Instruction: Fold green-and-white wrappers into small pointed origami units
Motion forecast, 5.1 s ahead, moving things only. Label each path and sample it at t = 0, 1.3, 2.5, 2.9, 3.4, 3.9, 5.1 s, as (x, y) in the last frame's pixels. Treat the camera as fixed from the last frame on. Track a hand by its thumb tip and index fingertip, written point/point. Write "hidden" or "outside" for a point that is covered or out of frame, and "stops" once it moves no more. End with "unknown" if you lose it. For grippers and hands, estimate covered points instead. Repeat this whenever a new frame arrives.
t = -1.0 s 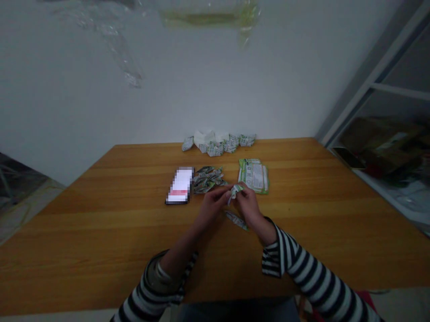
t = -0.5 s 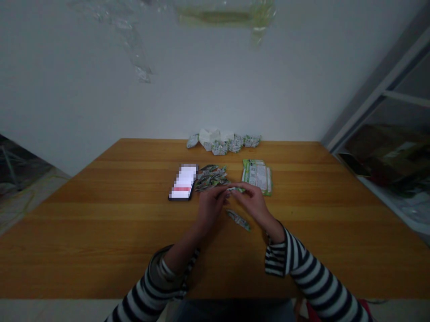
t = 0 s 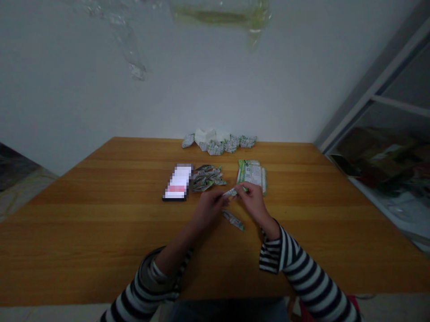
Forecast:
folded green-and-white origami unit: (231, 193) hidden hidden (188, 206) stops
green-and-white wrapper sheet: (252, 175) (252, 175) (217, 192) (230, 189) (229, 189) (229, 189) (232, 194)
left hand: (229, 196)/(230, 201) (208, 182)/(212, 177) (219, 188)/(221, 186) (223, 187)/(232, 186) (224, 188)/(231, 185) (224, 188)/(230, 190) (230, 193)/(230, 202)
right hand: (235, 186)/(233, 194) (226, 207)/(224, 206) (230, 202)/(226, 200) (238, 187)/(243, 194) (239, 186)/(243, 196) (238, 186)/(242, 187) (241, 187)/(244, 198)

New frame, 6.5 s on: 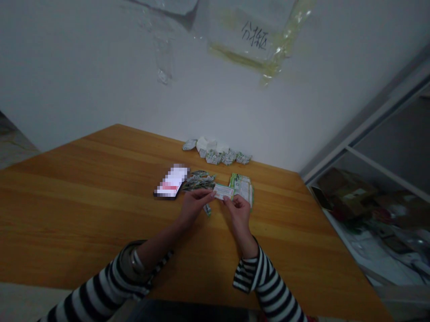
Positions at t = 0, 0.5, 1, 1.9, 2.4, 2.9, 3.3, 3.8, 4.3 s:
green-and-white wrapper sheet: (224, 192) (223, 193) (228, 202) (224, 210) (223, 207) (220, 197) (218, 218) (217, 222) (218, 214)
left hand: (216, 194)/(215, 194) (215, 194)/(213, 197) (222, 205)/(219, 207) (223, 205)/(212, 196) (222, 200)/(218, 209) (216, 195)/(214, 205) (218, 210)/(210, 217) (219, 212)/(207, 218) (221, 204)/(216, 209)
right hand: (225, 198)/(232, 208) (225, 198)/(232, 209) (225, 201)/(227, 192) (228, 200)/(226, 207) (232, 199)/(229, 209) (234, 195)/(227, 203) (227, 216)/(222, 205) (224, 215)/(224, 218) (223, 207)/(225, 212)

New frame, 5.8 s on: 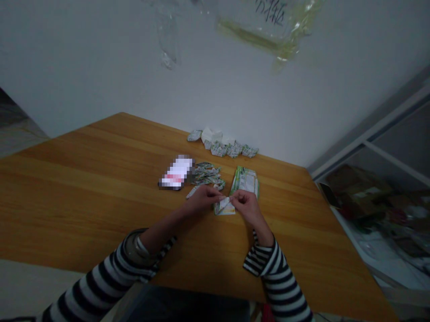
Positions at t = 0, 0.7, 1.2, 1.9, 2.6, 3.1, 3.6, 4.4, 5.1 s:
green-and-white wrapper sheet: (224, 206) (223, 197) (225, 194) (229, 194) (229, 187) (229, 188) (232, 189) (227, 191) (226, 193)
left hand: (225, 200)/(225, 201) (221, 195)/(222, 197) (222, 192)/(221, 194) (220, 187)/(221, 185) (224, 189)/(223, 190) (224, 189)/(225, 185) (226, 193)/(228, 192) (222, 186)/(218, 196) (226, 192)/(227, 194)
right hand: (230, 198)/(231, 203) (225, 195)/(225, 195) (224, 197)/(226, 192) (229, 196)/(226, 197) (232, 189)/(232, 196) (233, 189)/(236, 195) (229, 191)/(236, 179) (230, 191)/(233, 180) (231, 192)/(232, 195)

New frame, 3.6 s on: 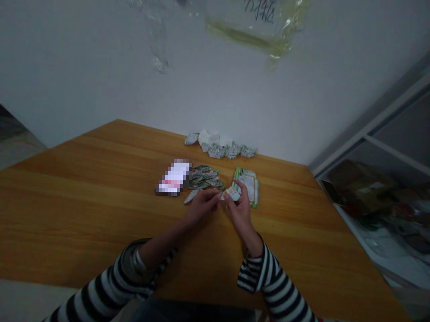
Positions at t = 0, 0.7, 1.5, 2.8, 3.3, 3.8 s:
green-and-white wrapper sheet: (231, 192) (225, 194) (224, 196) (226, 192) (221, 193) (220, 195)
left hand: (224, 196)/(226, 196) (220, 190)/(216, 200) (224, 196)/(225, 197) (222, 193)/(221, 182) (218, 190)/(221, 192) (215, 197)/(222, 190)
right hand: (227, 194)/(234, 181) (229, 195)/(231, 182) (230, 195)/(231, 198) (231, 193)/(232, 192) (219, 201)/(219, 184) (218, 202)/(218, 192)

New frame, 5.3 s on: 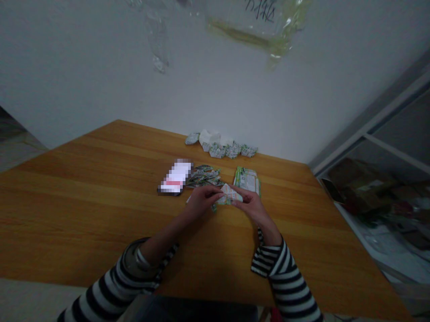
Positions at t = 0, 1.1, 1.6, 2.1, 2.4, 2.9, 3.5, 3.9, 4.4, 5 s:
left hand: (224, 195)/(223, 196) (220, 188)/(222, 185) (220, 189)/(219, 184) (218, 186)/(220, 186) (219, 187)/(220, 185) (223, 195)/(220, 187) (226, 201)/(227, 197) (224, 199)/(225, 196) (216, 186)/(218, 175) (223, 195)/(228, 190)
right hand: (232, 203)/(229, 185) (237, 192)/(234, 182) (230, 196)/(227, 190) (232, 194)/(229, 193) (232, 194)/(232, 197) (229, 195)/(235, 193) (228, 197)/(228, 194) (229, 199)/(227, 195) (233, 192)/(241, 182) (236, 191)/(235, 189)

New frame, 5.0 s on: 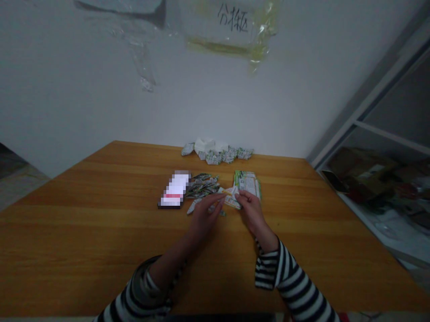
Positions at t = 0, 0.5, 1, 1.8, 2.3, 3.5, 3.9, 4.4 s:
green-and-white wrapper sheet: (230, 198) (224, 205) (226, 201) (225, 195) (227, 204) (225, 200) (225, 203) (222, 203)
left hand: (222, 202)/(227, 196) (223, 202)/(222, 195) (226, 213)/(226, 195) (220, 197)/(220, 192) (225, 204)/(227, 198) (222, 206)/(227, 201) (220, 212)/(225, 193) (222, 206)/(225, 193)
right hand: (236, 196)/(235, 194) (227, 203)/(228, 196) (230, 210)/(228, 195) (231, 197)/(230, 199) (235, 195)/(228, 192) (226, 205)/(225, 188) (226, 207)/(220, 192) (230, 205)/(223, 203)

